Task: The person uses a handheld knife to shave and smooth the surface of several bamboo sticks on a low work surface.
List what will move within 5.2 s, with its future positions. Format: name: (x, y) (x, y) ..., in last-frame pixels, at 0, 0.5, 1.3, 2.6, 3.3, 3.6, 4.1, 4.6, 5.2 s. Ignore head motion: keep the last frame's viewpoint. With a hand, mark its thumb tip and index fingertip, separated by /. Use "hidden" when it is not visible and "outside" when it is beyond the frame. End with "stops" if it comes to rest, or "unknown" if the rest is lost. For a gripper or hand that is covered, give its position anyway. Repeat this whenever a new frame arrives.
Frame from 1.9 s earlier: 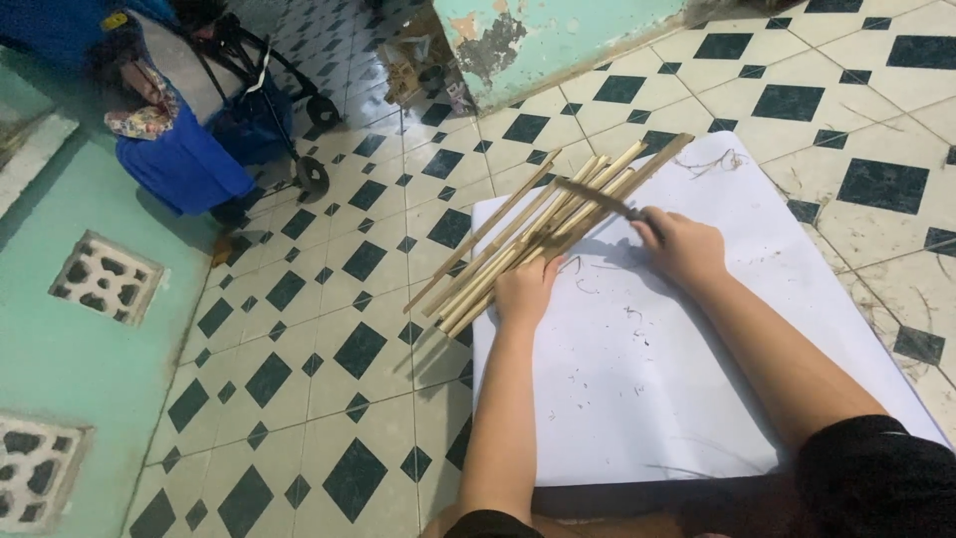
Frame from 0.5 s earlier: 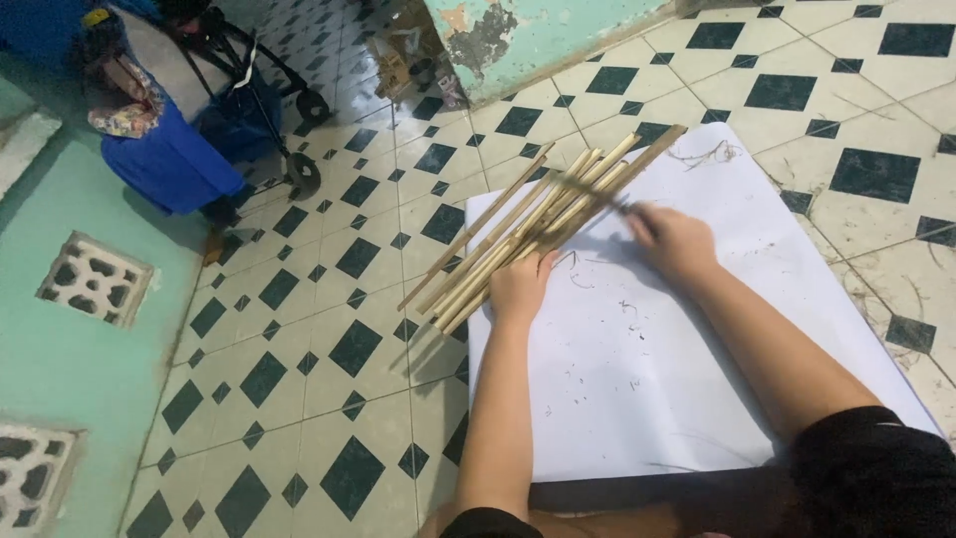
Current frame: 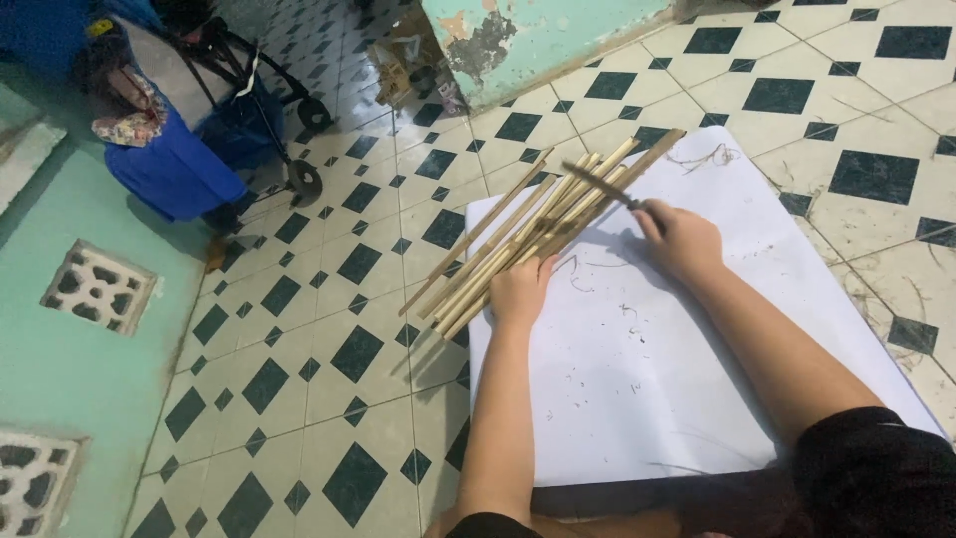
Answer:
knife with dark handle: (615, 194) (598, 213) (614, 187) (601, 199) (625, 180) (620, 188) (604, 198) (634, 175) (632, 186)
right hand: (633, 219)/(636, 211) (626, 227)/(632, 217) (638, 214)/(643, 207) (631, 218)/(638, 205) (645, 208)/(654, 201) (641, 213)/(650, 204) (635, 217)/(643, 209) (647, 208)/(655, 205) (656, 225)/(663, 209)

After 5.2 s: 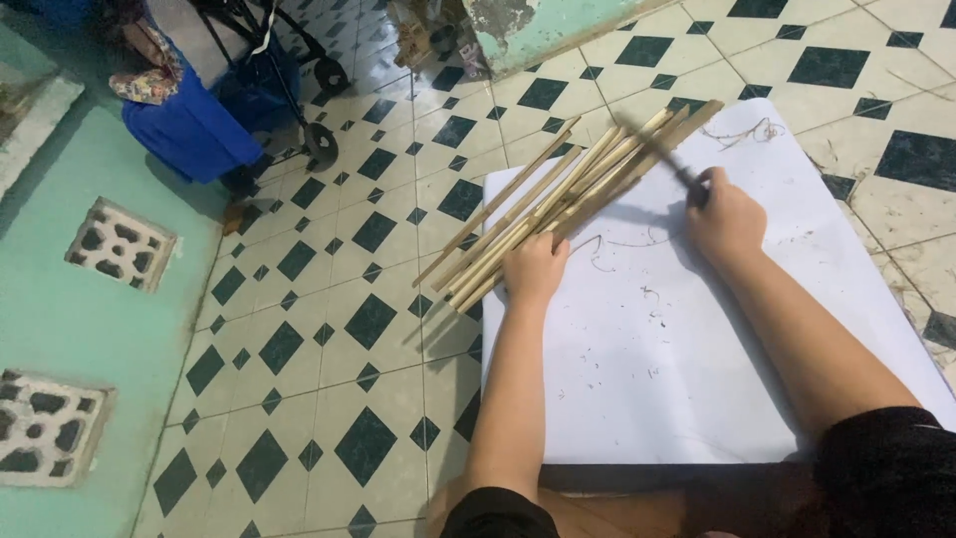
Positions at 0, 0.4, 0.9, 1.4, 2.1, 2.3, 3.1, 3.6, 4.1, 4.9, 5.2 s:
knife with dark handle: (666, 158) (675, 145) (628, 179) (644, 160) (624, 184) (625, 187) (622, 187) (625, 186) (611, 205) (629, 180) (627, 184)
left hand: (563, 240)/(549, 256) (552, 239)/(546, 252) (551, 241)/(546, 245) (552, 238)/(543, 238) (554, 236)/(544, 236) (561, 236)/(547, 230) (571, 237)/(553, 239) (569, 235)/(552, 232) (569, 235)/(552, 241) stops
right hand: (689, 202)/(699, 185) (676, 190)/(704, 181) (659, 201)/(675, 199) (672, 192)/(679, 186) (656, 203)/(667, 195) (653, 207)/(665, 197) (651, 214)/(670, 212) (654, 212)/(675, 212) (647, 224)/(665, 222) (654, 213)/(671, 213) (654, 215)/(665, 209)

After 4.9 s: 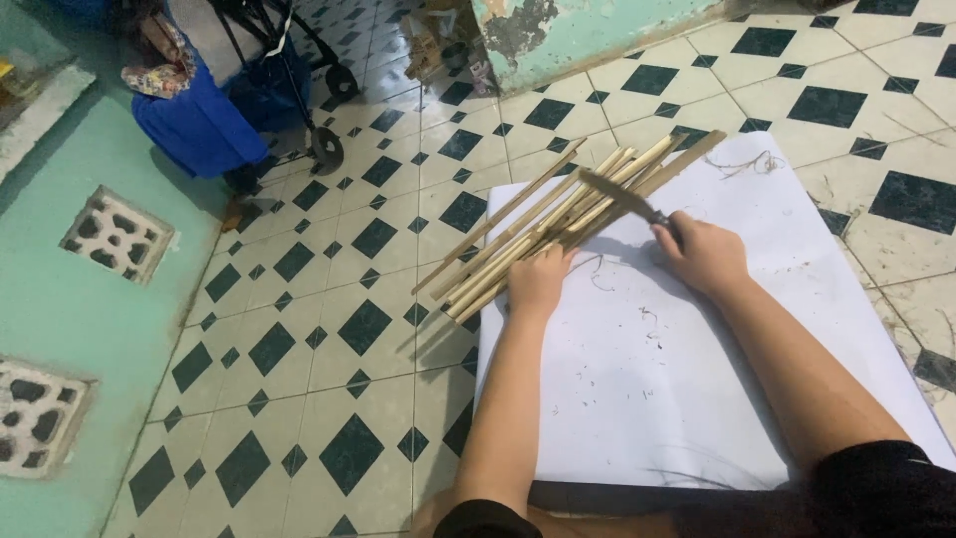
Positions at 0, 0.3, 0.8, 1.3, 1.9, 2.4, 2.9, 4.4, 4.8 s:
knife with dark handle: (632, 203) (630, 207) (617, 223) (645, 191) (635, 201) (642, 193) (639, 197) (637, 197) (650, 187)
right hand: (656, 236)/(671, 237) (655, 238)/(666, 233) (653, 242)/(662, 234) (662, 229)/(674, 226) (659, 231)/(674, 227) (665, 220)/(679, 223) stops

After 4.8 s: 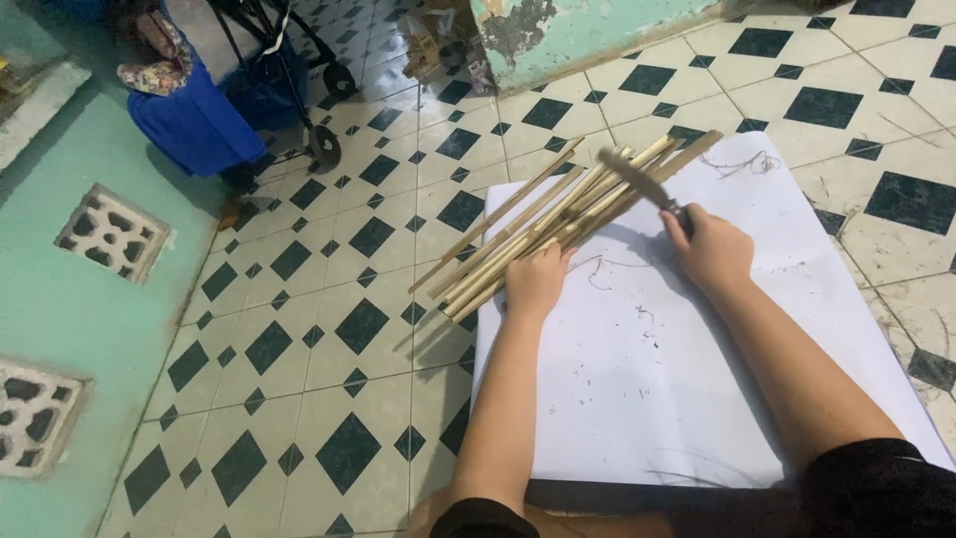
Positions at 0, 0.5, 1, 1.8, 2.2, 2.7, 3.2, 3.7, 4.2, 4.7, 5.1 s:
knife with dark handle: (648, 187) (631, 200) (658, 181) (624, 213) (624, 209) (667, 177) (638, 200) (688, 165) (673, 175) (668, 179) (623, 215)
flat bamboo stick: (578, 221) (579, 222) (579, 222) (581, 223) (582, 223) (583, 223) (583, 222) (582, 220) (582, 223) (596, 231) (584, 221)
right hand: (664, 219)/(683, 225) (657, 225)/(678, 230) (666, 218)/(687, 229) (653, 238)/(671, 241) (655, 231)/(674, 236) (678, 215)/(698, 224) (667, 223)/(690, 232) (694, 204)/(713, 215) (683, 211)/(707, 224) (683, 212)/(703, 209) (654, 236)/(659, 221)

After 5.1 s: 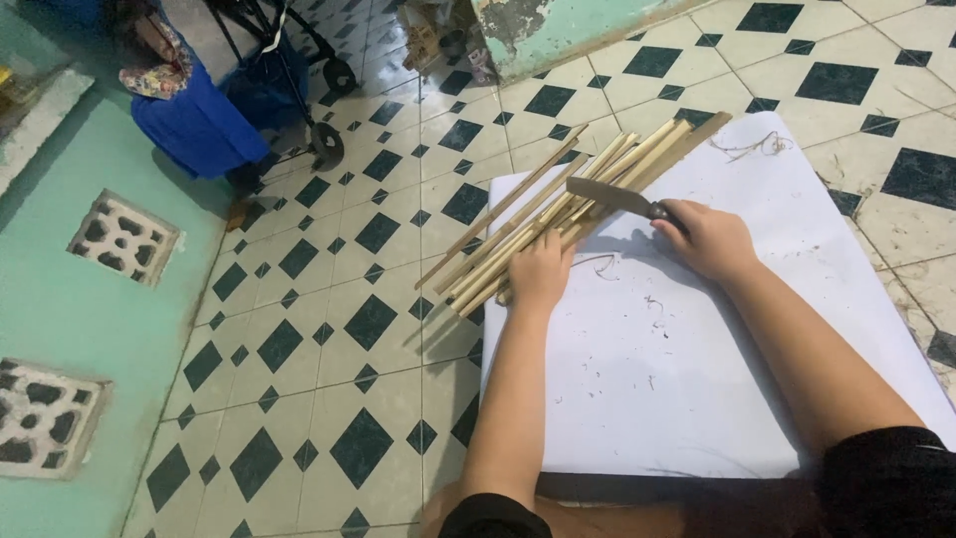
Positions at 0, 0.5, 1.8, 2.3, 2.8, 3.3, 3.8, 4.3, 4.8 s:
knife with dark handle: (626, 200) (610, 219) (621, 202) (619, 209) (648, 177) (614, 225) (635, 192) (627, 202) (621, 210)
right hand: (658, 221)/(664, 205) (647, 231)/(652, 213) (654, 229)/(667, 221) (656, 228)/(670, 225) (666, 213)/(681, 213) (650, 238)/(668, 235) (656, 224)/(678, 225) stops

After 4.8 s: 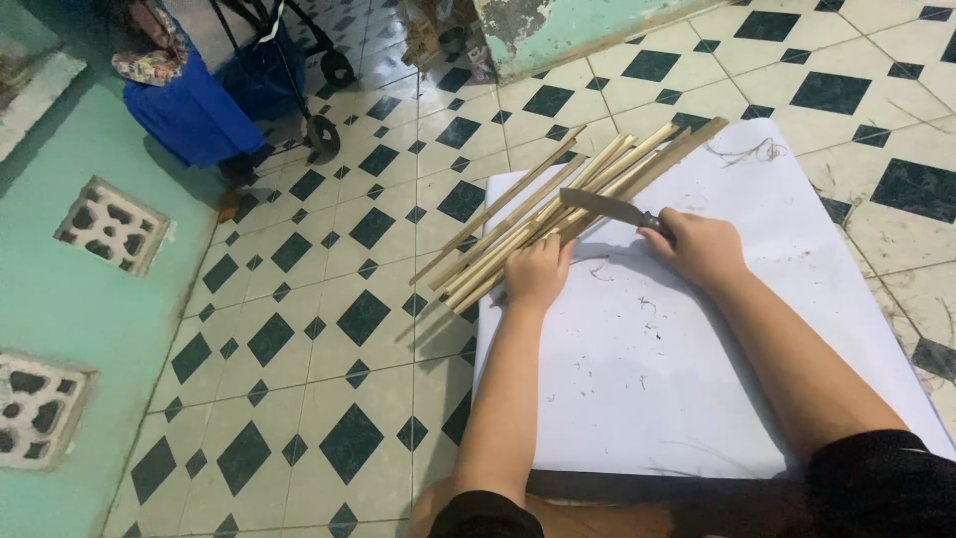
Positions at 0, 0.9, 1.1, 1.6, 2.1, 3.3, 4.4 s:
knife with dark handle: (618, 211) (630, 198) (640, 185) (623, 207) (652, 179) (645, 184) (615, 226)
left hand: (574, 241)/(553, 245) (562, 239)/(553, 235) (563, 237)/(553, 231) (559, 236)/(552, 225) (556, 235)/(554, 224) (562, 241)/(559, 229) (561, 247)/(558, 246)
right hand: (649, 229)/(672, 230) (654, 222)/(677, 225) (658, 217)/(681, 224) (651, 227)/(677, 231) (665, 211)/(688, 222) (663, 214)/(683, 222) (644, 242)/(662, 243)

